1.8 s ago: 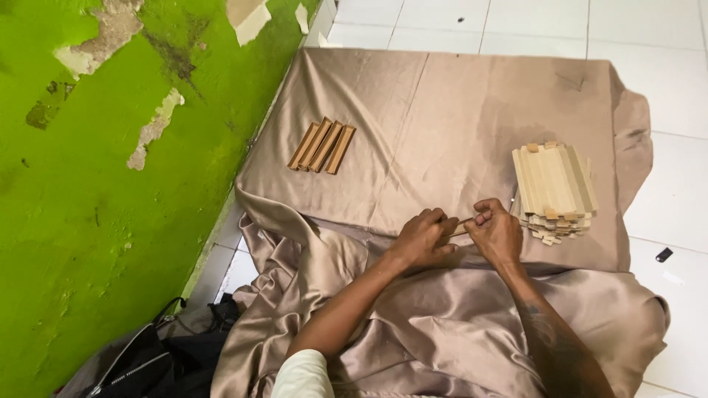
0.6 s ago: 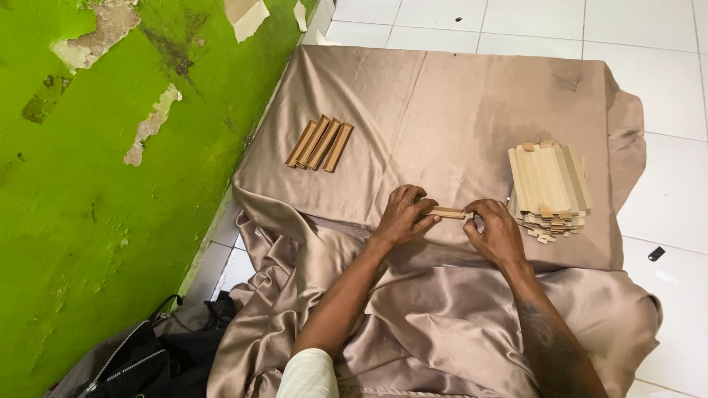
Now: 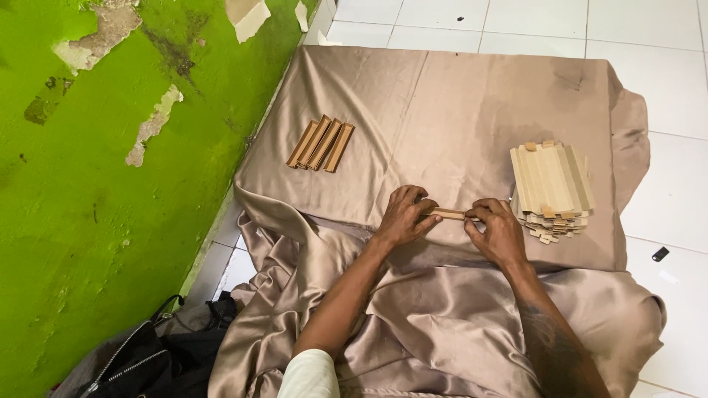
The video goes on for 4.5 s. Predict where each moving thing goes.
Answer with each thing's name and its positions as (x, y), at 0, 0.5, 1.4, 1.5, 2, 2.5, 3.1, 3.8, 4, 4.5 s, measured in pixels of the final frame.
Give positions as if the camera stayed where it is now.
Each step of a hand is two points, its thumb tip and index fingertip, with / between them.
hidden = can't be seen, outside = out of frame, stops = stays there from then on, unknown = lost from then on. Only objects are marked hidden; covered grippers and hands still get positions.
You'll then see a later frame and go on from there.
narrow folded brown cardboard box: (445, 213) (443, 216) (427, 213) (426, 207) (426, 212) (440, 213) (448, 217) (451, 212) (454, 213) (444, 215)
left hand: (440, 220)/(434, 208) (442, 224)/(441, 209) (449, 226)/(451, 214) (448, 226)/(452, 214) (449, 225)/(452, 213) (431, 220)/(425, 203) (433, 224)/(427, 207) (428, 215)/(427, 202) (428, 216)/(431, 204) (420, 216)/(420, 208)
right hand: (468, 222)/(468, 215) (466, 222)/(465, 215) (457, 226)/(456, 216) (456, 228)/(454, 218) (453, 231)/(455, 220) (458, 227)/(467, 222) (476, 216)/(487, 203) (465, 221)/(469, 206) (459, 226)/(461, 209) (464, 223)/(466, 213)

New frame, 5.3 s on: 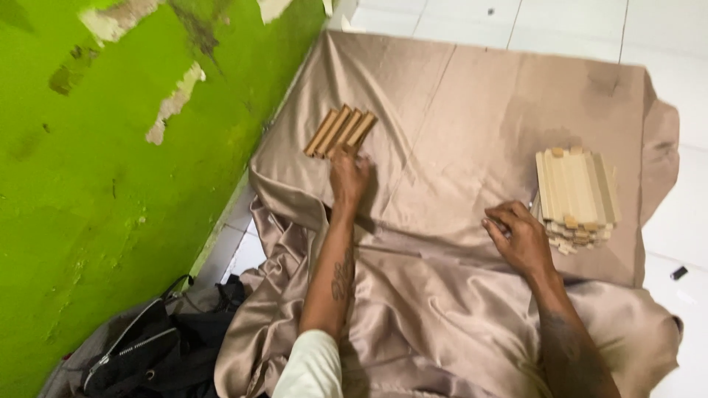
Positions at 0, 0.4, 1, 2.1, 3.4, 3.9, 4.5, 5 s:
flat tan cardboard box blank: (572, 187) (569, 186) (551, 176) (463, 205) (466, 205) (465, 203) (465, 197) (464, 204)
left hand: (367, 157)/(358, 145) (415, 188)/(412, 183) (422, 191)/(424, 169) (435, 205)/(438, 187) (449, 222)/(439, 212) (438, 209)/(443, 204) (438, 209)/(443, 203) (436, 206)/(435, 205)
right hand: (487, 225)/(489, 210) (538, 209)/(550, 197) (556, 203)/(555, 197) (494, 216)/(492, 211) (481, 233)/(485, 216) (481, 224)/(485, 211) (482, 221)/(482, 210) (479, 220)/(488, 220)

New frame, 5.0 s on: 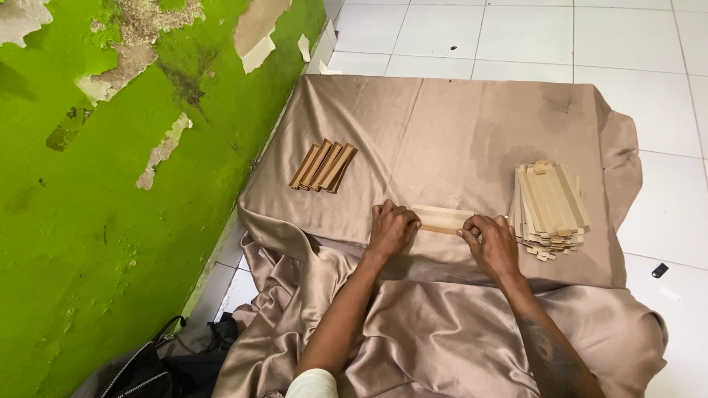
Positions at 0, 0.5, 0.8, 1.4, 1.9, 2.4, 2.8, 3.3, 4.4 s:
left hand: (417, 224)/(416, 224) (418, 227)/(419, 225) (430, 240)/(420, 228) (430, 230)/(428, 212) (422, 234)/(426, 225) (416, 227)/(420, 225) (420, 236)/(422, 227) (428, 234)/(422, 226) (424, 231)/(421, 227)
right hand: (458, 234)/(466, 234) (463, 237)/(454, 225) (444, 252)/(455, 228) (443, 268)/(436, 238) (455, 242)/(457, 235) (465, 240)/(457, 231) (450, 252)/(443, 230) (454, 244)/(456, 233) (461, 238)/(461, 233)

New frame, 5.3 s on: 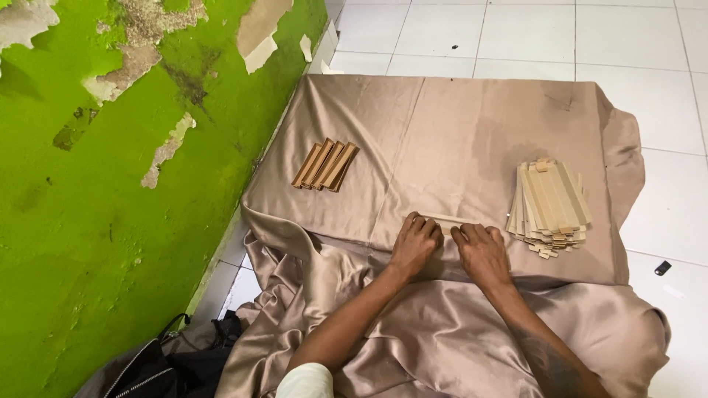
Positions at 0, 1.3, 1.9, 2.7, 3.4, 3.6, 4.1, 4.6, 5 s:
flat tan cardboard box blank: (441, 223) (449, 227) (460, 223) (456, 222) (454, 216) (457, 216) (446, 205) (444, 213) (428, 221)
left hand: (435, 240)/(435, 232) (452, 267)/(444, 238) (446, 262)/(449, 241) (445, 252)/(443, 246) (446, 252)/(438, 246) (449, 248)/(444, 235) (427, 232)/(426, 221) (409, 226)/(416, 214) (428, 235)/(437, 228)
right hand: (461, 243)/(454, 230) (467, 245)/(466, 233) (460, 266)/(454, 247) (459, 255)/(456, 250) (453, 243)/(453, 239) (451, 236)/(455, 226) (438, 259)/(437, 243) (461, 239)/(463, 221) (456, 262)/(449, 240)

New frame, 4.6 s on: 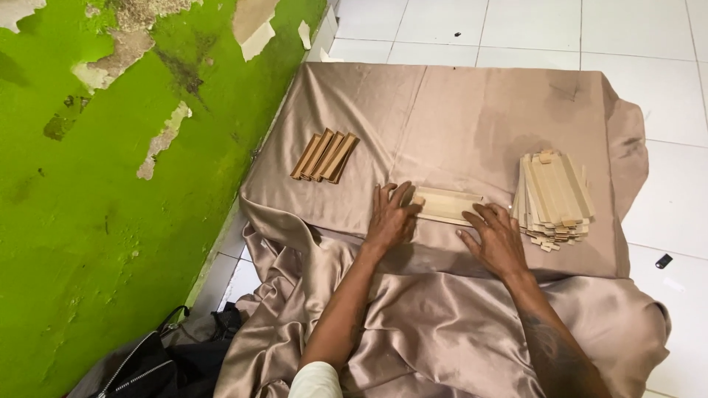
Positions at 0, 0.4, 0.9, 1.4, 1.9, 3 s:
flat tan cardboard box blank: (447, 207) (431, 215) (443, 213) stops
left hand: (412, 219)/(419, 208) (431, 229)/(439, 222) (443, 247)/(454, 232) (445, 242)/(442, 235) (442, 242)/(445, 236) (445, 244)/(441, 210)
right hand: (464, 234)/(466, 215) (459, 256)/(452, 235) (457, 251)/(460, 241) (453, 239)/(452, 234) (452, 248)/(449, 234) (457, 240)/(457, 218)

